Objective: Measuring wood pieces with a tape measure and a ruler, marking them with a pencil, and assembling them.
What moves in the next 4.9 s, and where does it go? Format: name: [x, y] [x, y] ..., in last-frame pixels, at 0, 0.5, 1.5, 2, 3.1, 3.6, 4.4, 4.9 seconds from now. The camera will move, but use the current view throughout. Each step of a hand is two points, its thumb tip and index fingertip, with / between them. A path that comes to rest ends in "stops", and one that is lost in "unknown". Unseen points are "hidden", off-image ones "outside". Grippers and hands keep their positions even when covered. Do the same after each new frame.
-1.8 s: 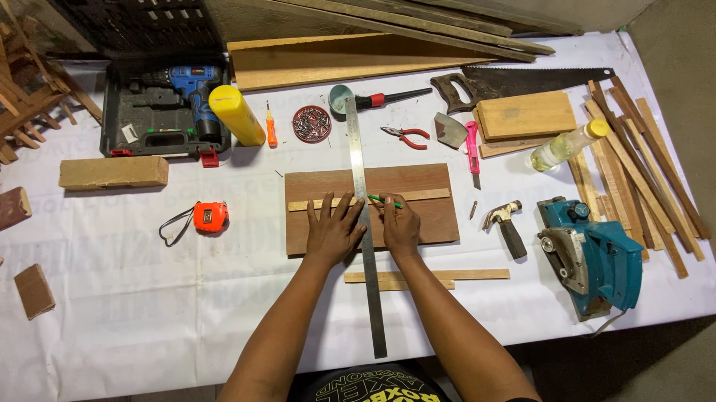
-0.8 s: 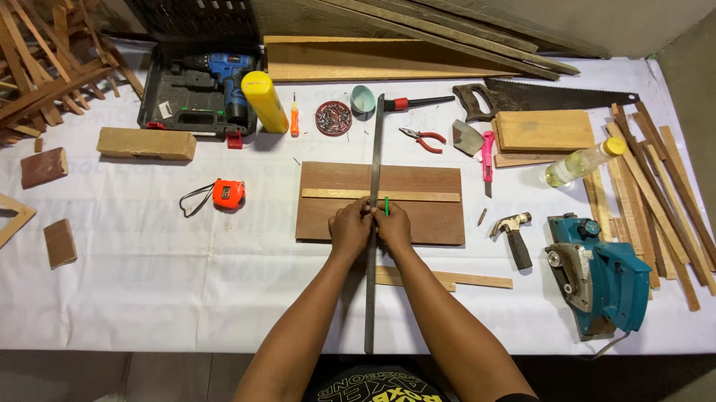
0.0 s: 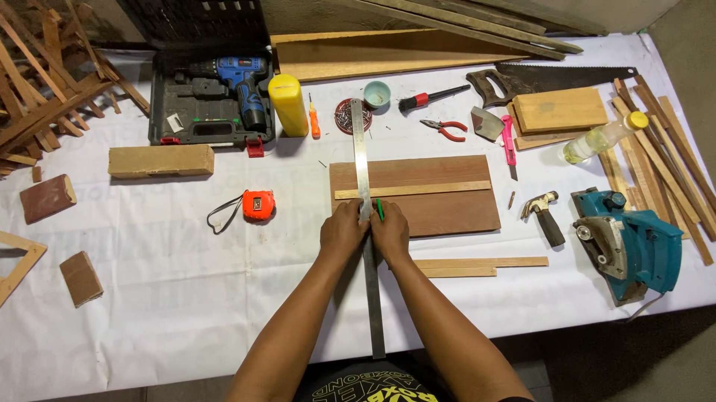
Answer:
green pencil: [380, 210] [403, 204] [387, 222] [387, 223] [392, 189] [392, 199] [397, 208] [316, 217]
left hand: [367, 221]/[360, 202] [369, 215]/[364, 188] [369, 215]/[367, 188] [369, 215]/[367, 188] [370, 217]/[367, 187] [369, 216]/[366, 186] [389, 224]/[387, 214] [310, 211]/[316, 195]
right hand: [373, 210]/[375, 201] [412, 184]/[400, 202] [382, 201]/[373, 202] [382, 202]/[373, 204] [393, 185]/[386, 188] [395, 185]/[388, 202] [384, 194]/[391, 204] [319, 229]/[326, 225]

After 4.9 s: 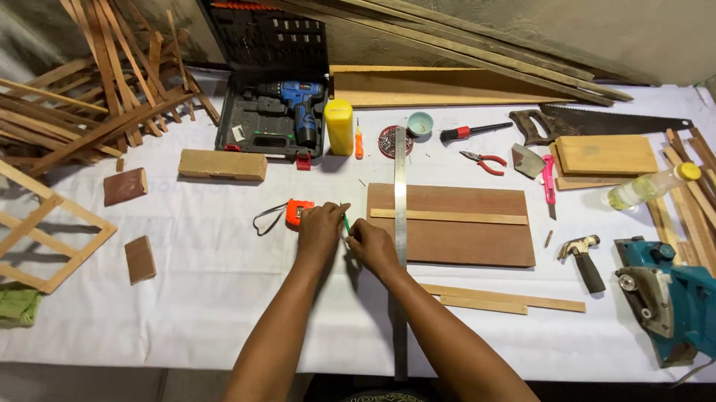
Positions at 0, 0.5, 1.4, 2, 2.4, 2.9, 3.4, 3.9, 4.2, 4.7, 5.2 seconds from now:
long steel ruler: [401, 243] [390, 234] [416, 235] [389, 229] [273, 195] [234, 160] [237, 163] [236, 159] [219, 168] stops
green pencil: [347, 226] [343, 231] [337, 240] stops
left hand: [341, 221]/[348, 206] [349, 225]/[355, 212] [399, 233]/[417, 209] [368, 234]/[368, 217] [253, 201]/[250, 182] [218, 169]/[214, 154] [219, 169]/[218, 154] [245, 176]/[239, 158] [297, 199]/[295, 180] [387, 247]/[387, 231] [404, 236]/[404, 222]
right hand: [347, 239]/[354, 236] [363, 237]/[371, 229] [424, 264]/[434, 248] [414, 246]/[421, 229] [300, 205]/[301, 191] [257, 166]/[260, 153] [262, 168]/[264, 160] [273, 176]/[273, 163] [312, 205]/[314, 193] [403, 247]/[406, 236] [439, 251]/[444, 239]

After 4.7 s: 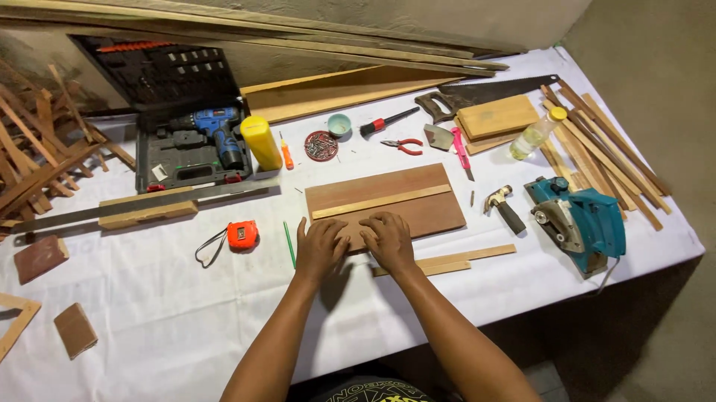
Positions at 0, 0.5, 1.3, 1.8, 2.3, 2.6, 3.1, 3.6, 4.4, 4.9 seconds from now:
thin light wood strip: [383, 201] [383, 201] [388, 189] [387, 182] [380, 188] [375, 189] [372, 179] stops
left hand: [347, 238]/[343, 223] [361, 224]/[357, 211] [375, 199]/[372, 192] [373, 192]/[369, 182] [369, 196]/[365, 186] [362, 198]/[358, 188] [362, 182]/[360, 176] [378, 182]/[371, 172] [473, 158]/[469, 143] [504, 117]/[500, 108]
right hand: [362, 234]/[362, 222] [396, 228]/[397, 217] [421, 190]/[417, 180] [420, 185]/[415, 176] [417, 185]/[413, 178] [414, 187]/[410, 179] [412, 175]/[408, 168] [417, 185]/[415, 174] [480, 158]/[479, 142] [537, 102]/[535, 91]

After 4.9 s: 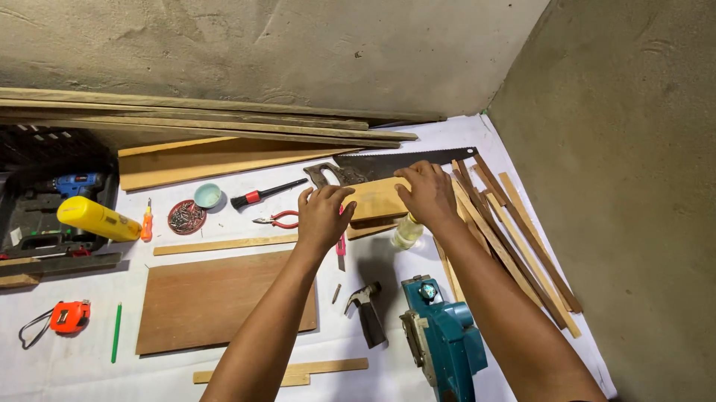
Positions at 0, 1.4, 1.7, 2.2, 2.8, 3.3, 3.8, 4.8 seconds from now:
light wood block: [376, 199] [376, 188] [374, 179] [379, 180] [382, 203] [386, 199] [357, 181] [226, 298]
light wood block: hidden [387, 209] [387, 209] [387, 209] [386, 221] [389, 218] [359, 203] [214, 332]
left hand: [354, 204]/[350, 191] [331, 198]/[322, 175] [327, 191]/[320, 168] [339, 191]/[328, 172] [348, 215]/[338, 196] [349, 209]/[339, 194] [315, 195]/[303, 177] [172, 324]/[157, 306]
right hand: [397, 188]/[398, 173] [424, 184]/[425, 169] [425, 177]/[424, 154] [424, 184]/[426, 157] [420, 202]/[424, 190] [425, 199]/[426, 187] [406, 181]/[404, 172] [271, 307]/[269, 287]

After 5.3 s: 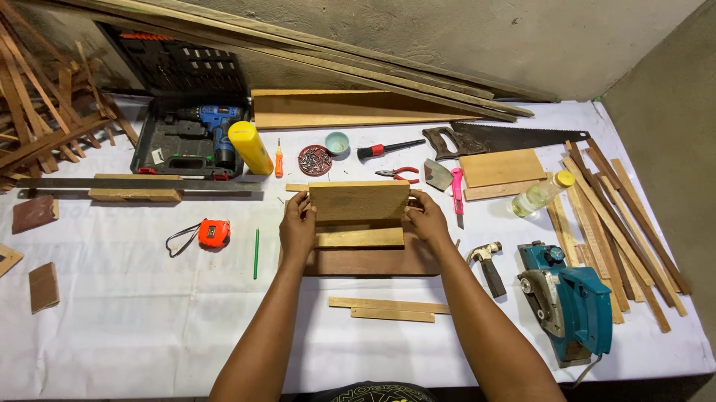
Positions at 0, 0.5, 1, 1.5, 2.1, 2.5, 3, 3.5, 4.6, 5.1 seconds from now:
light wood block: [359, 237] [359, 237] [359, 237] [359, 237] [360, 221] [359, 235] [358, 233] [358, 234] [353, 238] [350, 242]
left hand: [313, 206]/[304, 192] [321, 210]/[312, 196] [316, 189]/[322, 200] [319, 192]/[319, 200] [315, 201]/[313, 191] [314, 194]/[316, 200] [313, 191]/[323, 206] [313, 193]/[314, 200] [324, 208]/[321, 192] [341, 210]/[325, 188]
right hand: [406, 209]/[407, 191] [406, 211]/[412, 199] [423, 190]/[411, 196] [416, 191]/[410, 200] [419, 198]/[407, 189] [413, 193]/[405, 204] [411, 190]/[402, 198] [410, 189]/[404, 199] [396, 236]/[400, 220] [380, 256]/[387, 214]

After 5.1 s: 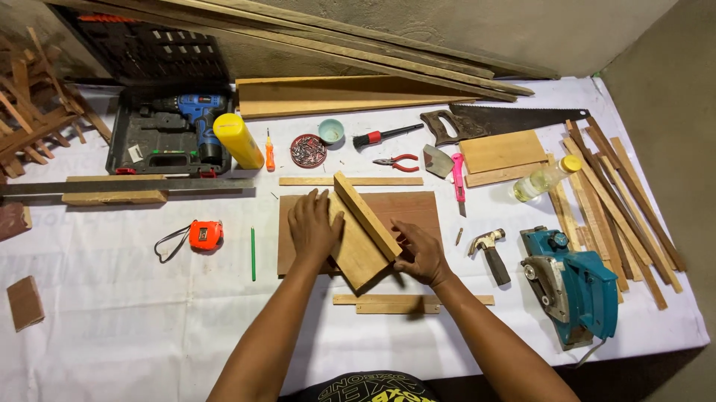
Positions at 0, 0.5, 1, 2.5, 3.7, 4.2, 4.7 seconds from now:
light wood block: [366, 217] [372, 222] [375, 229] [368, 226] stops
light wood block: [354, 248] [347, 236] [347, 233] [341, 231] [337, 236] stops
left hand: [342, 214]/[324, 191] [366, 253]/[346, 211] [361, 262]/[355, 216] [366, 282]/[357, 229] [358, 294]/[348, 235] [363, 256]/[342, 213] [449, 247]/[446, 236]
right hand: [388, 264]/[393, 218] [377, 224]/[372, 214] [372, 233]/[377, 215] [369, 226]/[374, 209] [361, 229]/[369, 214] [390, 224]/[384, 221] [443, 237]/[441, 226]

